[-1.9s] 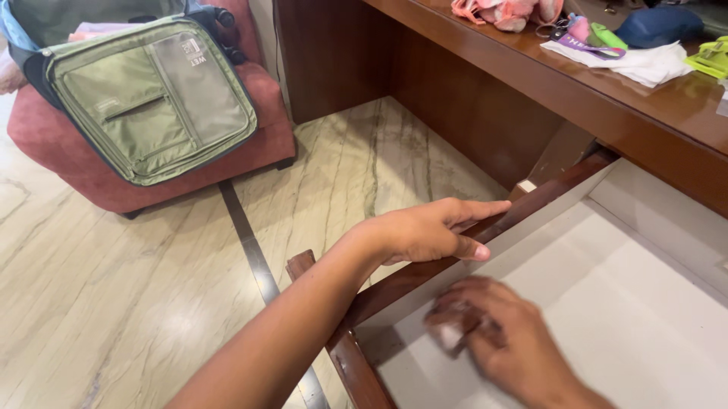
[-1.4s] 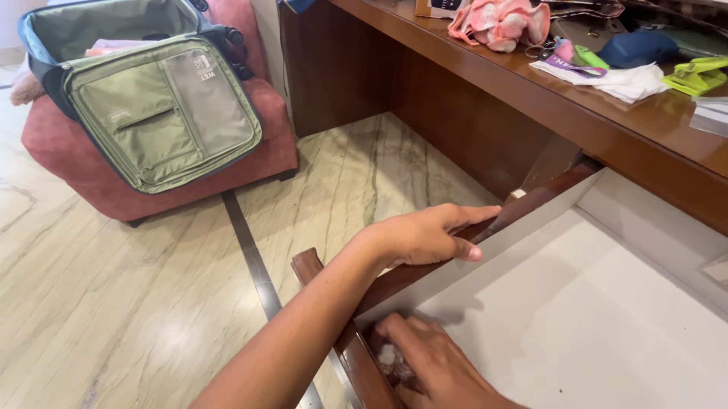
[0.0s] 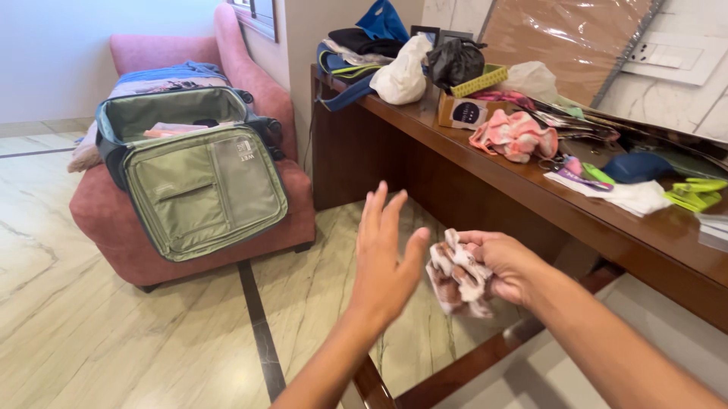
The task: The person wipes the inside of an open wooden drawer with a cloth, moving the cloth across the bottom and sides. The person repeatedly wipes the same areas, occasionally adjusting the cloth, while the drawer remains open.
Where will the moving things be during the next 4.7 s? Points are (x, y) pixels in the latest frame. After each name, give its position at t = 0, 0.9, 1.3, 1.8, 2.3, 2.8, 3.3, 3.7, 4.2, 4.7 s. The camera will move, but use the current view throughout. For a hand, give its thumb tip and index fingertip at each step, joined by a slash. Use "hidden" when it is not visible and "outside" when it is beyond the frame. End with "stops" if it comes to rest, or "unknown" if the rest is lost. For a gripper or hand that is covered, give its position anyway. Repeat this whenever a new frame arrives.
brown and white checkered cloth: (457, 275) (477, 225) (509, 209) (486, 237) (573, 281) (600, 295) (537, 341) (581, 317) (584, 313) (586, 312)
left hand: (421, 234)/(399, 195) (397, 259)/(416, 209) (400, 236)/(401, 236) (466, 236)/(480, 202) (486, 256)/(484, 244) (503, 335)/(499, 298) (503, 331)/(502, 311) (501, 335)/(508, 315) (498, 342)/(509, 320) (504, 327)/(512, 302)
right hand: (459, 246)/(442, 239) (494, 204)/(487, 176) (510, 196)/(506, 176) (523, 209)/(519, 190) (590, 287)/(577, 269) (635, 335)/(625, 304) (543, 379)/(527, 355) (609, 335)/(593, 309) (585, 340)/(577, 316) (593, 335)/(586, 316)

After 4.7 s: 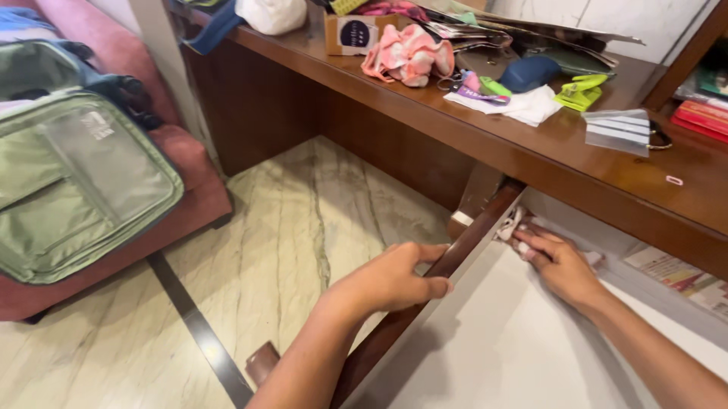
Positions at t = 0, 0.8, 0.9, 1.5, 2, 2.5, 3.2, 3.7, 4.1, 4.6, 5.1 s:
brown and white checkered cloth: (518, 231) outside (546, 392) outside outside outside (509, 383) outside outside outside outside
left hand: (446, 290)/(450, 253) (443, 276)/(418, 247) (413, 309)/(389, 283) (385, 323)/(374, 321) (373, 313)/(350, 327) (380, 313)/(365, 331) (372, 329)/(378, 306) (441, 279)/(433, 254) (440, 286)/(437, 244) (449, 287)/(467, 240) (444, 287)/(461, 240)
right hand: (526, 252)/(518, 234) outside/(464, 386) (599, 404)/(576, 365) outside outside outside (539, 399)/(528, 341) outside outside outside outside

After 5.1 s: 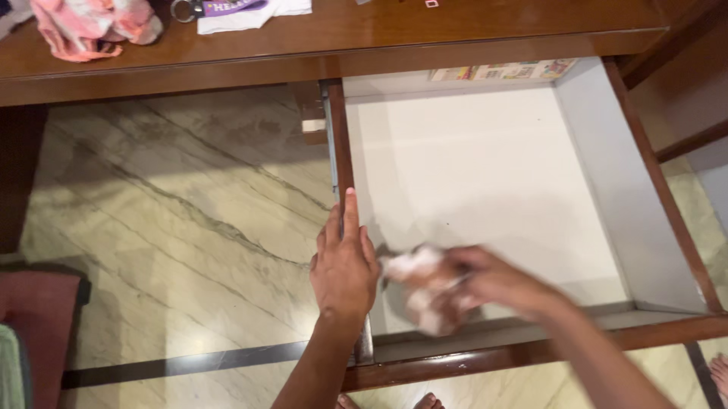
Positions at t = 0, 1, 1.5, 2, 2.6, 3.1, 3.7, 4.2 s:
brown and white checkered cloth: (427, 290) (575, 234) (564, 189) (497, 190) (546, 98) (379, 140) (361, 120) (380, 164)
left hand: (363, 232)/(347, 190) (365, 229)/(350, 188) (372, 229)/(359, 181) (368, 174)/(346, 146) (374, 167)/(343, 121) (361, 155)/(331, 114) (370, 174)/(338, 125) (365, 153)/(343, 117)
right hand: (462, 295)/(443, 263) (594, 248)/(594, 217) (568, 201)/(560, 179) (504, 210)/(503, 182) (560, 101)/(551, 96) (405, 140)/(390, 133) (375, 122)/(364, 109) (386, 178)/(363, 153)

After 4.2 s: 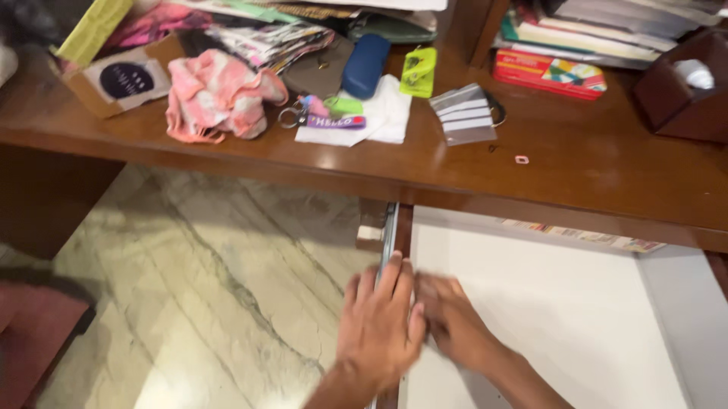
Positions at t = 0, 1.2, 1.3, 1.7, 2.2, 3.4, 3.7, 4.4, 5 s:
brown and white checkered cloth: (428, 304) (458, 325) outside (445, 304) (578, 345) outside outside outside outside
left hand: (420, 308)/(405, 261) (413, 285)/(416, 267) (413, 286)/(415, 269) (417, 286)/(415, 272) (426, 303)/(413, 283) outside/(367, 347) outside/(363, 355) outside/(369, 351) (392, 399)/(376, 346)
right hand: (430, 322)/(412, 289) (491, 377)/(449, 335) outside/(445, 400) (468, 341)/(434, 322) (575, 358)/(569, 349) outside outside outside outside

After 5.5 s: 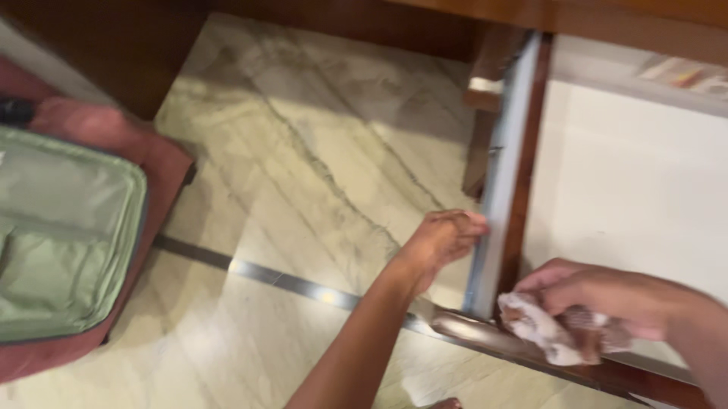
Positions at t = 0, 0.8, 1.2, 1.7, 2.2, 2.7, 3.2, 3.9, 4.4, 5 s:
brown and white checkered cloth: (560, 329) (383, 235) (464, 216) (575, 315) (516, 298) (530, 311) (507, 197) (510, 291) (500, 305) (532, 196)
left hand: (469, 220)/(484, 221) (364, 221)/(357, 200) (414, 205)/(404, 167) (535, 236)/(495, 206) (537, 234)/(501, 208) (519, 227)/(491, 209) (402, 215)/(412, 207) (524, 233)/(498, 205) (525, 231)/(499, 203) (422, 199)/(424, 209)
right hand: (534, 308)/(516, 298) (382, 236)/(395, 217) (466, 203)/(466, 180) (571, 318)/(580, 311) (526, 316)/(497, 274) (531, 306)/(513, 286) (545, 171)/(519, 156) (520, 315)/(498, 297) (517, 316)/(500, 296) (585, 196)/(567, 159)

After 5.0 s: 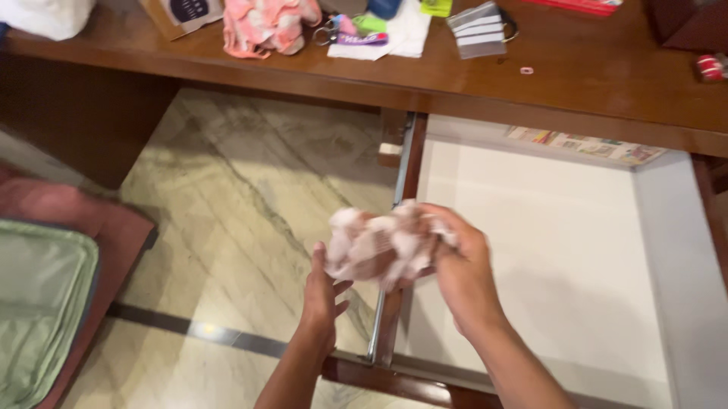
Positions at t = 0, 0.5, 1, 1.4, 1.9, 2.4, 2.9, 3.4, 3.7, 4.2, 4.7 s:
brown and white checkered cloth: (384, 244) (407, 341) (410, 345) (489, 326) (419, 402) outside (501, 270) (414, 325) (408, 332) (397, 333) (349, 222)
left hand: (319, 249)/(334, 258) (409, 280)/(389, 238) (406, 278)/(389, 237) (386, 275)/(383, 274) (381, 295)/(377, 295) (372, 286)/(381, 309) (394, 291)/(381, 259) (411, 279)/(408, 238) (414, 277)/(412, 236) (345, 219)/(383, 240) (341, 209)/(357, 201)
right hand: (424, 243)/(409, 214) (428, 354)/(413, 342) (417, 361)/(409, 362) (463, 324)/(447, 318) outside/(421, 378) outside (533, 274)/(529, 254) (408, 334)/(410, 323) (413, 344)/(405, 325) (411, 303)/(386, 288) (388, 220)/(388, 222)

